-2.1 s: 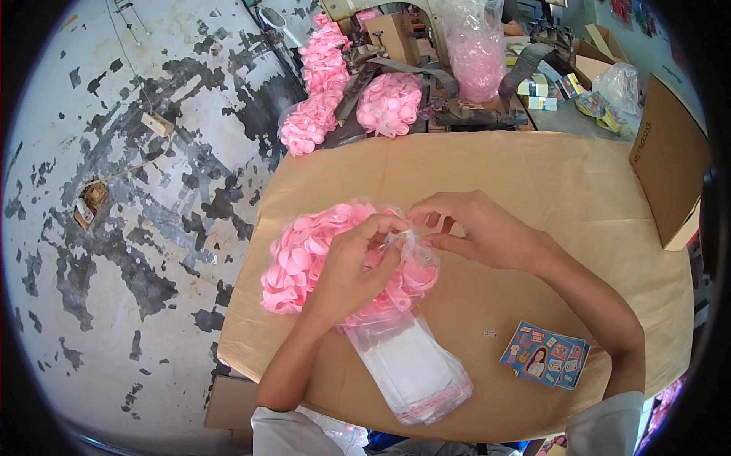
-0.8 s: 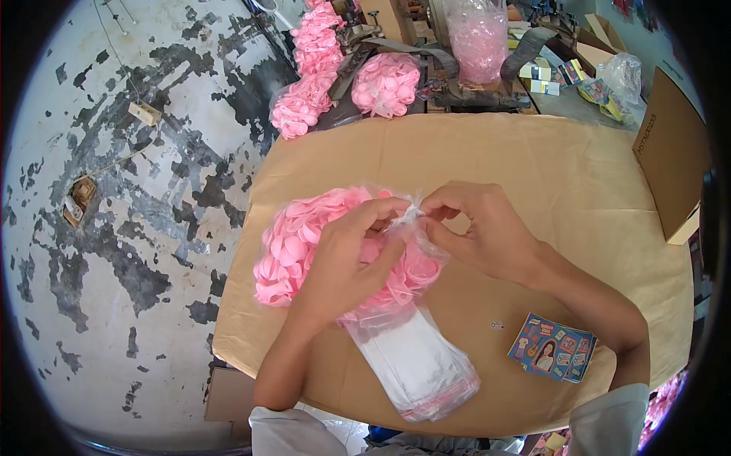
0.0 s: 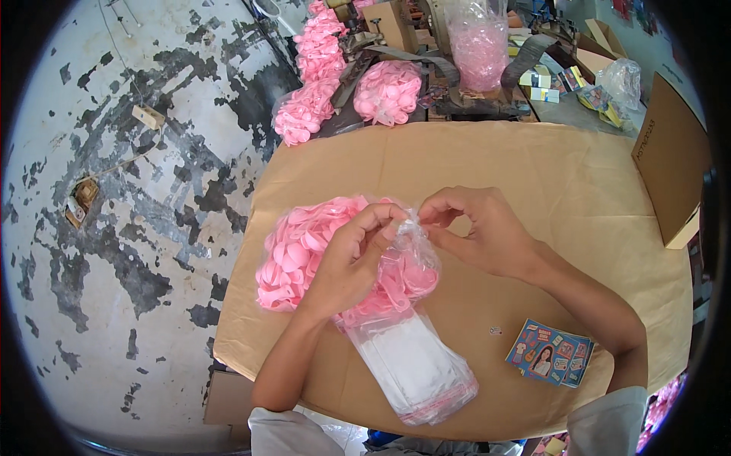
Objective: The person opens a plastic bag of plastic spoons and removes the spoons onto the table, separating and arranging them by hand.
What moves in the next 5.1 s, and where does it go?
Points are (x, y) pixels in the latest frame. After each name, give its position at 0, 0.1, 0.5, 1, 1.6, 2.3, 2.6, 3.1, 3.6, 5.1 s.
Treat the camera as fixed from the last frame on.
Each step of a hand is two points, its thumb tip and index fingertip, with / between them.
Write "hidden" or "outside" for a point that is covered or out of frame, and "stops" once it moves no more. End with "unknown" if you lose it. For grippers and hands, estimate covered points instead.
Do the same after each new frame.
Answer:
clear bag of pink spoons: (343, 258) (342, 260) (357, 255) (358, 257) (360, 255) (361, 253) (354, 253) (360, 255) (354, 255) (338, 276)
left hand: (397, 227)/(406, 216) (396, 228)/(407, 216) (400, 239)/(404, 221) (396, 238)/(407, 223) (401, 236)/(404, 222) (401, 246)/(401, 231) (398, 257)/(405, 233) (409, 262)/(408, 240) (407, 252)/(403, 241) (396, 251)/(405, 244)
right hand: (431, 225)/(426, 212) (428, 229)/(423, 212) (427, 233)/(428, 219) (427, 235)/(423, 217) (425, 228)/(422, 215) (424, 242)/(426, 230) (423, 251)/(426, 233) (423, 245)/(426, 233) (425, 235)/(416, 226) (417, 268)/(423, 250)

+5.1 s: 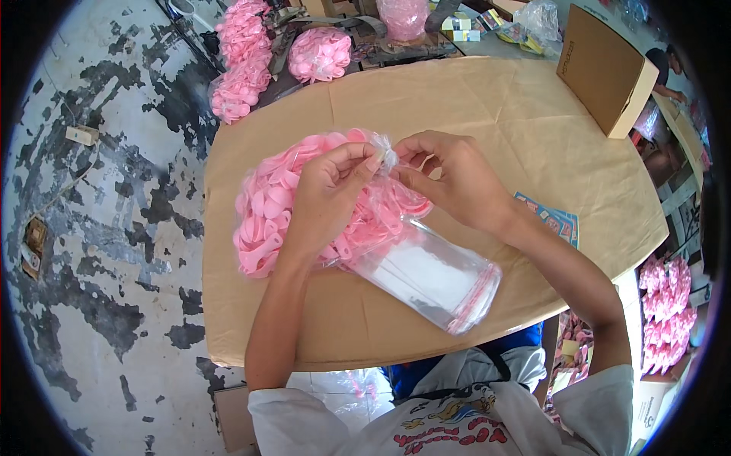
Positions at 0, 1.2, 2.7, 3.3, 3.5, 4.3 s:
left hand: (378, 159)/(382, 155) (380, 192)/(379, 173) (372, 182)/(369, 163) (381, 187)/(379, 169) (374, 183)/(373, 165) (370, 188)/(378, 172)
right hand: (401, 170)/(400, 156) (402, 185)/(403, 172) (392, 178)/(397, 170) (392, 181)/(401, 171) (394, 187)/(404, 177) (397, 190)/(405, 180)

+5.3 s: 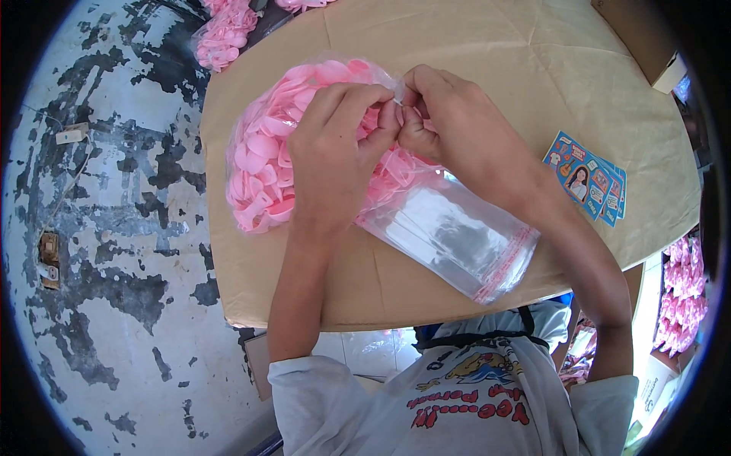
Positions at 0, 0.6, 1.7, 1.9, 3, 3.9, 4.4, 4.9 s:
clear bag of pink spoons: (322, 146) (327, 147) (330, 149) (327, 148) (346, 143) (338, 155) (341, 145) (336, 146)
left hand: (389, 112)/(384, 93) (375, 103)/(367, 90) (372, 104)/(366, 87) (374, 105)/(369, 92) (378, 61)/(383, 43) (370, 74)/(371, 59) (381, 82)/(386, 64) (386, 84)/(391, 71)
right hand: (402, 119)/(418, 101) (401, 110)/(410, 87) (408, 111)/(408, 87) (404, 108)/(409, 88) (418, 81)/(424, 63) (421, 83)/(416, 80) (417, 72)/(413, 62) (417, 76)/(407, 81)

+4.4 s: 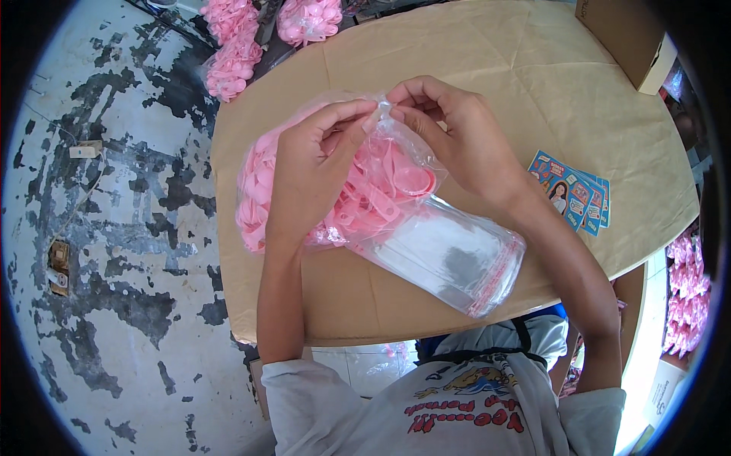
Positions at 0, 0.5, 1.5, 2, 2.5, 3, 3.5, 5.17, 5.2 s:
clear bag of pink spoons: (337, 177) (333, 178) (324, 181) (310, 185) (317, 177) (300, 172) (296, 164) (302, 179) (297, 182)
left hand: (370, 120)/(374, 104) (374, 123)/(379, 110) (370, 116)/(372, 109) (381, 147)/(375, 115) (267, 152)/(253, 136) (217, 154)/(224, 166) (228, 154)/(232, 165) (218, 164)/(227, 166) (218, 162)/(227, 165)
right hand: (401, 110)/(398, 100) (401, 113)/(394, 117) (415, 102)/(415, 93) (406, 121)/(389, 99) (382, 114)/(350, 94) (385, 19)/(368, 15) (370, 91)/(360, 100) (407, 36)/(390, 34) (405, 51)/(393, 51)

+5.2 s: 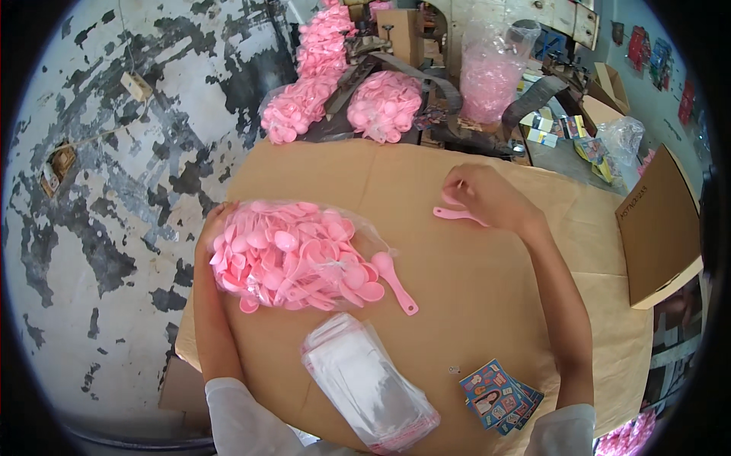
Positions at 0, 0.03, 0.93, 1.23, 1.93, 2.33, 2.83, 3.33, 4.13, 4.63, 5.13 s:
small pink plastic spoon: (452, 197) (453, 197) (465, 189) stops
pink plastic measuring spoon: (393, 280) (393, 280) (413, 235) (421, 236) (451, 242) stops
few pink plastic spoons: hidden hidden hidden hidden (383, 248) (396, 259) (441, 231) (441, 231) (441, 231) hidden hidden
large pink plastic spoon: hidden hidden hidden hidden hidden hidden hidden (405, 222) (415, 182) stops
pair of pink plastic spoons: hidden hidden hidden hidden hidden hidden hidden hidden (380, 270) (459, 213) (459, 213)
right hand: (451, 197)/(438, 185) (441, 212)/(431, 204) (438, 226)/(430, 215) (430, 218)/(422, 202) (396, 264)/(385, 246) (422, 265)/(414, 251) (375, 254)/(373, 240) (438, 222)/(428, 210) (398, 282)/(385, 266) (393, 253)/(383, 226) (396, 244)/(384, 228)

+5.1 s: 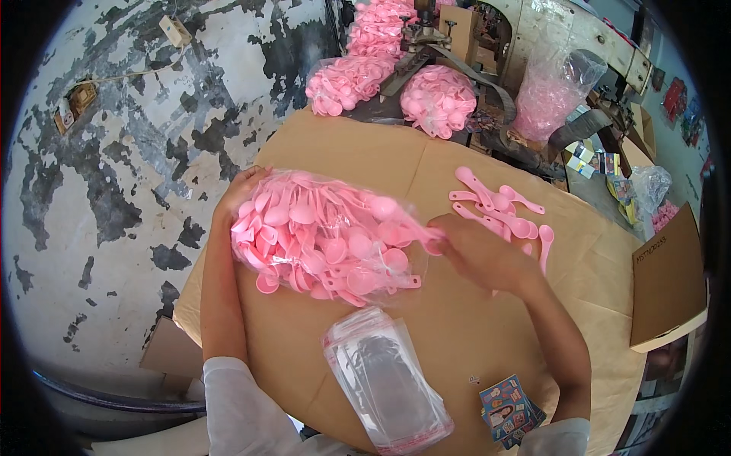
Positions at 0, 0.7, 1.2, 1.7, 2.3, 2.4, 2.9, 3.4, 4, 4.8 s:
small bunch of pink spoons: (411, 228) (459, 316) stops
bunch of pink plastic spoons: hidden hidden hidden (415, 293) (428, 273) (468, 249) (530, 266) stops
bunch of pink plastic spoons: hidden hidden hidden hidden hidden hidden hidden (460, 205) (501, 236) (501, 236)
bunch of pink plastic spoons: hidden hidden hidden hidden hidden hidden hidden (397, 235) (398, 238) (508, 210)
right hand: (442, 243)/(431, 225) (509, 223)/(495, 213) (433, 248)/(421, 233) (516, 236)/(510, 193) (465, 281)/(457, 259) (500, 260)/(491, 235) (411, 243)/(412, 227) (504, 223)/(494, 200) (411, 256)/(410, 236) (524, 207)/(520, 193)

